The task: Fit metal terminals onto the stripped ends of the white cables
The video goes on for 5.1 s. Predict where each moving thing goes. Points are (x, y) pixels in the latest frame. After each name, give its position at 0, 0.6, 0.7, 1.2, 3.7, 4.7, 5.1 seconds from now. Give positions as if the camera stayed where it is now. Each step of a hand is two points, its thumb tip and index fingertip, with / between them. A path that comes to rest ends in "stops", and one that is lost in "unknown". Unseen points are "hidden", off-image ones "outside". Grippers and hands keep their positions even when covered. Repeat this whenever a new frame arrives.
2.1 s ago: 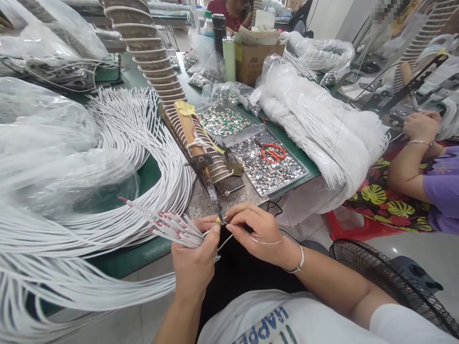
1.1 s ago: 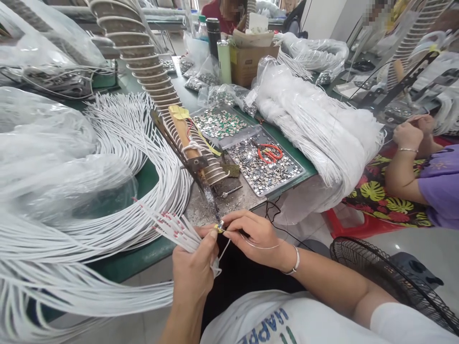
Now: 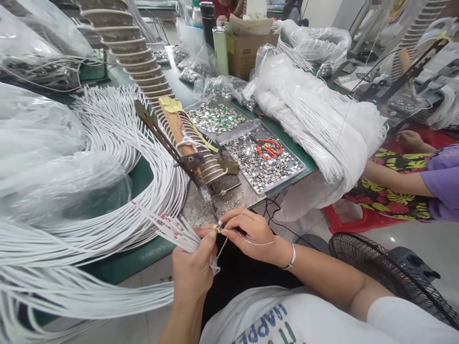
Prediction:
bundle of white cables: (182, 236) (184, 280) (200, 284) (148, 299) hidden (194, 271) (182, 254)
thin solder wire: (255, 244) (286, 248) (282, 259) (279, 227) (280, 197) (276, 266) (275, 275)
small metal terminal: (220, 225) (254, 248) (249, 255) (250, 264) hidden hidden hidden
small metal terminal: hidden hidden hidden hidden (253, 190) (231, 263) (223, 240)
left hand: (215, 231)/(212, 236) (209, 268)/(212, 264) (223, 276)/(223, 272) (186, 284)/(186, 299) unknown
right hand: (225, 233)/(227, 236) (256, 247)/(259, 248) (250, 261)/(254, 258) (284, 228)/(281, 232) (259, 191)/(254, 192) (236, 264)/(233, 265) (241, 255)/(237, 256)

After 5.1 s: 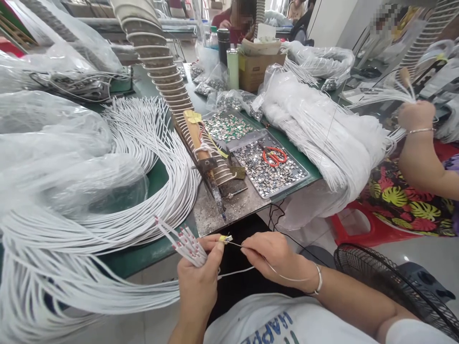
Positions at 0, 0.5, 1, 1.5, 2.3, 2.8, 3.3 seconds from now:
bundle of white cables: (191, 249) (191, 231) (189, 231) (195, 235) (189, 225) (197, 237) (179, 270)
thin solder wire: (278, 274) (278, 267) (278, 263) (276, 264) (274, 253) (272, 254) (293, 258)
small metal terminal: (229, 239) (228, 223) (227, 221) (228, 227) (226, 218) (230, 231) (257, 245)
left hand: (219, 242)/(219, 250) (219, 226)/(219, 234) (219, 227)/(218, 234) (221, 230)/(219, 237) (220, 223)/(216, 232) (224, 234)/(222, 241) (206, 262)/(207, 265)
right hand: (247, 254)/(243, 254) (245, 240)/(248, 250) (245, 239)/(248, 248) (245, 245)/(246, 251) (242, 234)/(245, 241) (243, 238)/(246, 243) (258, 242)/(259, 248)

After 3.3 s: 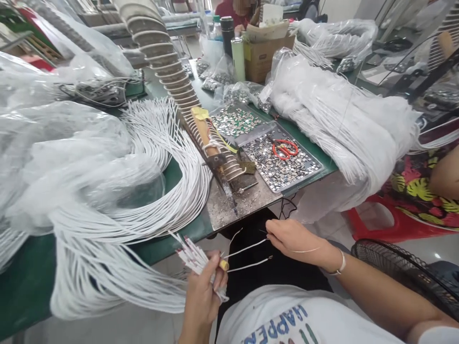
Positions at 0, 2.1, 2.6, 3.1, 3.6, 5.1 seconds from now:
bundle of white cables: (195, 259) hidden (216, 254) (220, 258) (217, 261) (207, 227)
thin solder wire: (305, 251) (308, 165) (294, 249) (291, 265) (288, 263) (280, 250)
small metal terminal: hidden hidden (257, 236) (249, 255) (250, 250) (238, 217)
right hand: (269, 235)/(270, 240) (281, 155)/(276, 156) (256, 235)/(259, 236) (251, 256)/(251, 256) (256, 250)/(248, 250) (251, 227)/(252, 232)

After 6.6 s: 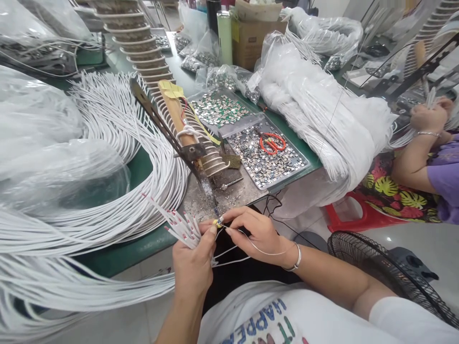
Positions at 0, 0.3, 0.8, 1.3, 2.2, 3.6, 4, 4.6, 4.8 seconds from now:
bundle of white cables: (184, 230) (190, 237) (188, 265) (213, 262) (210, 264) hidden (190, 254) (194, 262) (195, 262)
thin solder wire: (261, 251) (264, 252) (288, 259) (265, 273) (274, 264) (289, 157) (285, 193) (274, 267) (275, 269)
small metal terminal: (220, 221) (225, 230) (251, 241) hidden hidden hidden (250, 238) hidden hidden
small metal terminal: hidden hidden hidden hidden hidden hidden (258, 189) (230, 257) (230, 257)
left hand: (215, 226)/(214, 230) (219, 233)/(220, 234) (221, 269)/(210, 253) (235, 270)/(229, 256) (234, 256)/(236, 264) unknown
right hand: (231, 233)/(233, 236) (230, 231)/(232, 236) (257, 239)/(252, 243) (227, 274)/(225, 273) (235, 255)/(237, 257) (264, 162)/(264, 164) (259, 191)/(259, 192) (235, 255)/(230, 257) (235, 257)/(229, 259)

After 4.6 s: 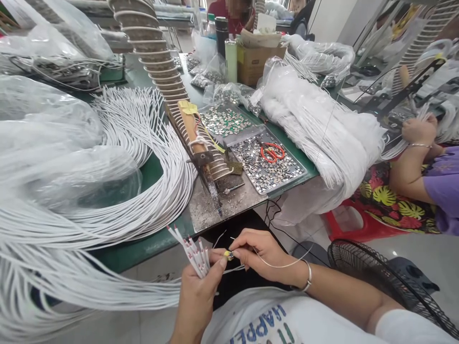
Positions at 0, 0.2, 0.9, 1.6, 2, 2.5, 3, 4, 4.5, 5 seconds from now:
bundle of white cables: (198, 260) (199, 260) (189, 239) (186, 228) (190, 232) (190, 230) (187, 222) (190, 233) (190, 250) (207, 259)
thin solder wire: (273, 266) (273, 267) (264, 257) (262, 247) (261, 250) (261, 251) (259, 241) (262, 249) (270, 250) (259, 280)
small metal terminal: (232, 255) (232, 256) (227, 229) (223, 218) (224, 222) (225, 223) (222, 214) (224, 224) (236, 247) hidden
left hand: (227, 257)/(224, 267) (225, 257)/(223, 267) (215, 234)/(215, 243) (216, 221)/(215, 230) (216, 226)/(214, 235) (219, 227)/(215, 235) (217, 219)/(212, 227) (218, 230)/(215, 236) (207, 243)/(214, 254) (232, 269)/(222, 247)
right hand: (236, 253)/(231, 256) (236, 255)/(231, 258) (236, 237)/(236, 239) (231, 223)/(232, 228) (231, 229)/(232, 232) (233, 231)/(232, 233) (230, 221)/(230, 224) (231, 230)/(231, 233) (240, 243)/(245, 245) (218, 274)/(214, 273)

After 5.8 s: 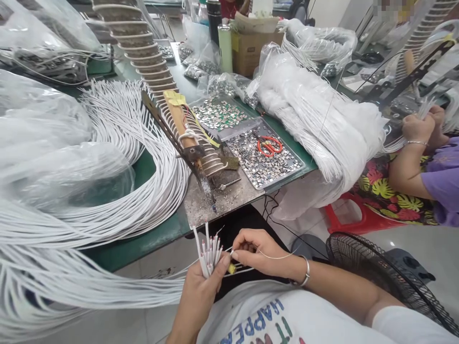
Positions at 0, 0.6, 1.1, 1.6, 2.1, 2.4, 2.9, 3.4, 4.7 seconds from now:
bundle of white cables: (209, 258) (210, 262) (199, 253) (190, 245) (197, 249) (197, 255) (187, 252) (182, 231) (180, 228)
thin solder wire: (273, 257) (264, 241) (278, 196) (290, 161) (272, 252) (273, 258) (273, 256) (259, 248) (255, 249)
small metal terminal: hidden hidden hidden hidden (228, 245) (229, 251) (226, 244) (221, 222) (217, 221)
right hand: (232, 258)/(236, 256) (232, 254)/(232, 250) (268, 175)/(261, 174) (263, 155)/(263, 160) (233, 244)/(227, 246) (232, 254)/(229, 253) (241, 240)/(228, 230) (229, 228)/(232, 231) (224, 229)/(225, 232)

